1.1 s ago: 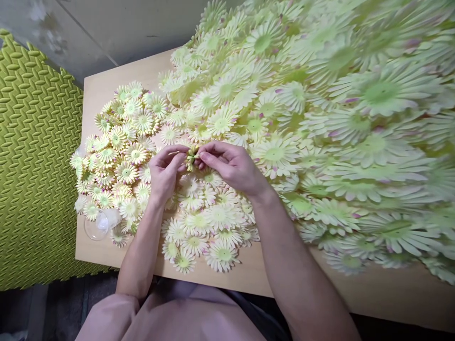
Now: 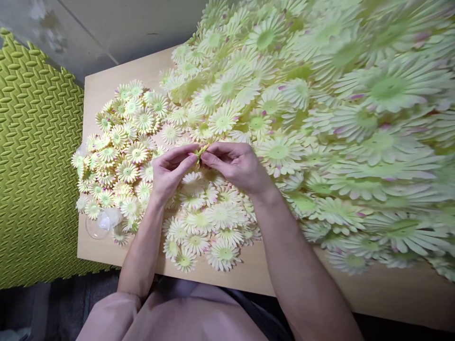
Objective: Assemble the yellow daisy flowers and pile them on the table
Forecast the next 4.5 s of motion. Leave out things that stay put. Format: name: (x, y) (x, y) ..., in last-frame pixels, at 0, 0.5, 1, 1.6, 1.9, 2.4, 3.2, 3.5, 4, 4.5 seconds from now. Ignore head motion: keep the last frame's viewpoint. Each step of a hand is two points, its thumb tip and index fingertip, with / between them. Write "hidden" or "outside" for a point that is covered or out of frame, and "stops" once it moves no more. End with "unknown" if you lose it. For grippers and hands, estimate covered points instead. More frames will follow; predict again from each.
pale yellow daisy petal stack: (200, 154) (199, 153) (197, 148) (201, 148) (202, 150) (204, 149) (200, 153) (197, 153) (237, 147) (205, 151)
left hand: (197, 157)/(196, 148) (210, 168)/(204, 146) (195, 153)/(192, 147) (201, 158)/(199, 150) (199, 158)/(197, 149) (201, 159)/(200, 150) (195, 153)/(195, 148) (191, 150)/(190, 147) (175, 146)/(169, 146) (198, 157)/(198, 156)
right hand: (199, 161)/(201, 166) (203, 156)/(211, 169) (197, 159)/(196, 155) (199, 159)/(199, 157) (201, 160)/(200, 159) (200, 159)/(200, 157) (197, 168)/(200, 163) (200, 164)/(202, 164) (241, 146)/(246, 151) (208, 162)/(215, 165)

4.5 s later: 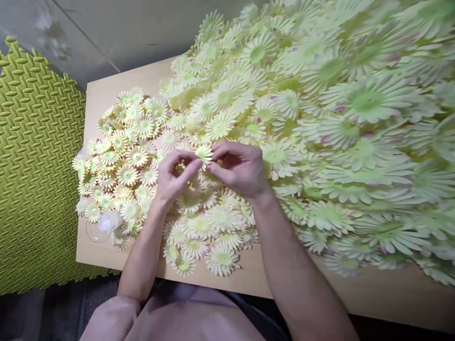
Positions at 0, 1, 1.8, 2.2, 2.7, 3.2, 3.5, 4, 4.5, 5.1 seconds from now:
pale yellow daisy petal stack: (204, 155) (205, 154) (205, 153) (203, 154) (198, 156) (173, 165) (184, 166) (193, 157) (198, 163) (192, 158)
pale yellow daisy petal layer: hidden hidden hidden hidden hidden (174, 142) (193, 148) hidden hidden hidden
left hand: (197, 162)/(197, 161) (200, 163)/(198, 158) (202, 163)/(199, 160) (202, 163)/(198, 159) (193, 157)/(190, 162) (172, 152)/(172, 158) (183, 153)/(181, 157) (194, 161)/(191, 163) (200, 167)/(194, 166) (188, 154)/(184, 160)
right hand: (207, 167)/(213, 169) (211, 160)/(218, 163) (205, 166)/(209, 169) (205, 165)/(209, 169) (207, 162)/(211, 165) (254, 131)/(255, 139) (229, 135)/(236, 134) (199, 167)/(200, 160) (201, 164)/(201, 163) (208, 153)/(206, 156)

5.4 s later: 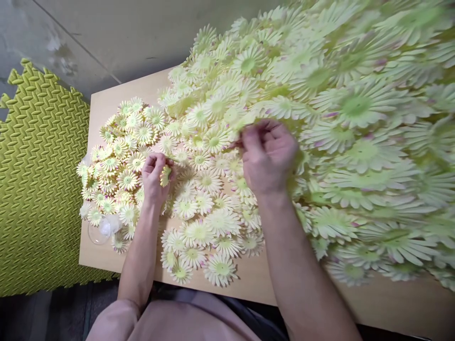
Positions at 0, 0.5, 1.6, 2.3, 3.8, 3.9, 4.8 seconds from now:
pale yellow daisy petal stack: (166, 174) (188, 165) (188, 169) (190, 162) (196, 159) (196, 161) (195, 164)
left hand: (165, 156)/(164, 163) (190, 171)/(185, 170) (184, 159)/(186, 146) (194, 168)/(193, 162) (193, 169)/(190, 162) (189, 167)/(191, 164) (188, 166)/(188, 165)
right hand: (239, 134)/(244, 131) (191, 177)/(193, 168) (204, 166)/(203, 158) (199, 164)/(198, 165) (200, 166)/(197, 167) (201, 164)/(197, 166) (201, 169)/(196, 168)

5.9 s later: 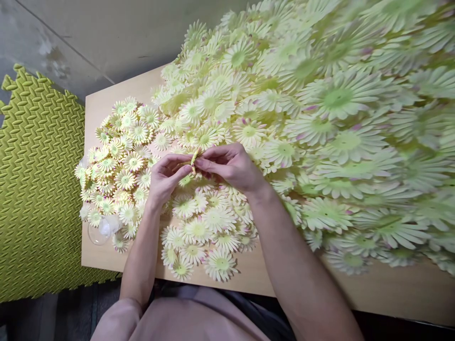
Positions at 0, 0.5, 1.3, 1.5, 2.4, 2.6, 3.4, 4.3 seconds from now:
pale yellow daisy petal stack: (193, 161) (186, 162) (190, 156) (189, 158) (188, 160) (189, 160) (190, 161) (200, 149)
left hand: (192, 170)/(188, 161) (191, 170)/(181, 153) (190, 167)/(185, 164) (192, 169)/(184, 165) (186, 166)/(183, 164) (185, 164)/(183, 164) (187, 164)/(188, 163) (165, 155)/(167, 156)
right hand: (193, 169)/(196, 170) (195, 159)/(203, 174) (192, 169)/(196, 161) (193, 169)/(193, 164) (195, 166)/(192, 164) (195, 165)/(191, 164) (192, 170)/(190, 165) (204, 153)/(205, 152)

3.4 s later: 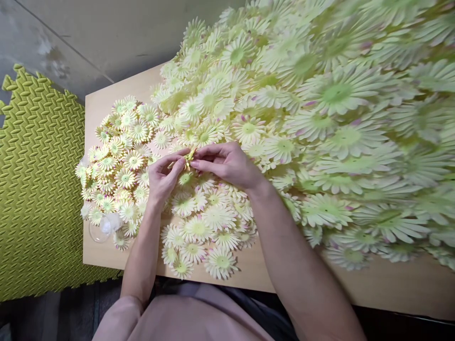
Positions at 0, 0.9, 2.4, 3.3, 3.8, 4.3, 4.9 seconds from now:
pale yellow daisy petal stack: (189, 158) (199, 147) (189, 154) (189, 156) (189, 152) (189, 155) (190, 157)
left hand: (186, 161)/(187, 161) (165, 153)/(167, 154) (186, 161)/(186, 159) (183, 159)/(183, 161) (180, 158)/(177, 155) (185, 160)/(185, 162) (187, 161)/(186, 163)
right hand: (192, 167)/(190, 163) (203, 151)/(205, 150) (192, 167)/(189, 161) (193, 163)/(193, 162) (196, 157)/(196, 155) (193, 160)/(193, 160) (191, 163)/(192, 163)

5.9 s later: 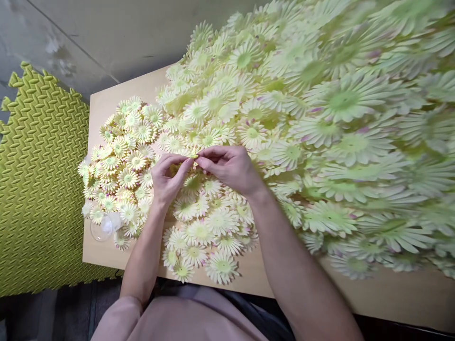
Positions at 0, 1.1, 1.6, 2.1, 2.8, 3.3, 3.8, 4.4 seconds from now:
pale yellow daisy petal stack: (194, 158) (207, 141) (197, 158) (195, 160) (192, 156) (192, 158) (194, 154) (192, 159)
left hand: (192, 164)/(190, 162) (169, 156)/(169, 160) (194, 162)/(192, 162) (190, 162)/(189, 164) (190, 162)/(188, 160) (189, 162)/(188, 162) (176, 157)/(173, 158) (189, 163)/(188, 161)
right hand: (195, 163)/(195, 160) (208, 148)/(208, 151) (197, 163)/(194, 162) (197, 163)/(195, 161) (195, 166)/(191, 162) (196, 164)/(192, 163) (201, 155)/(201, 154) (196, 165)/(192, 162)

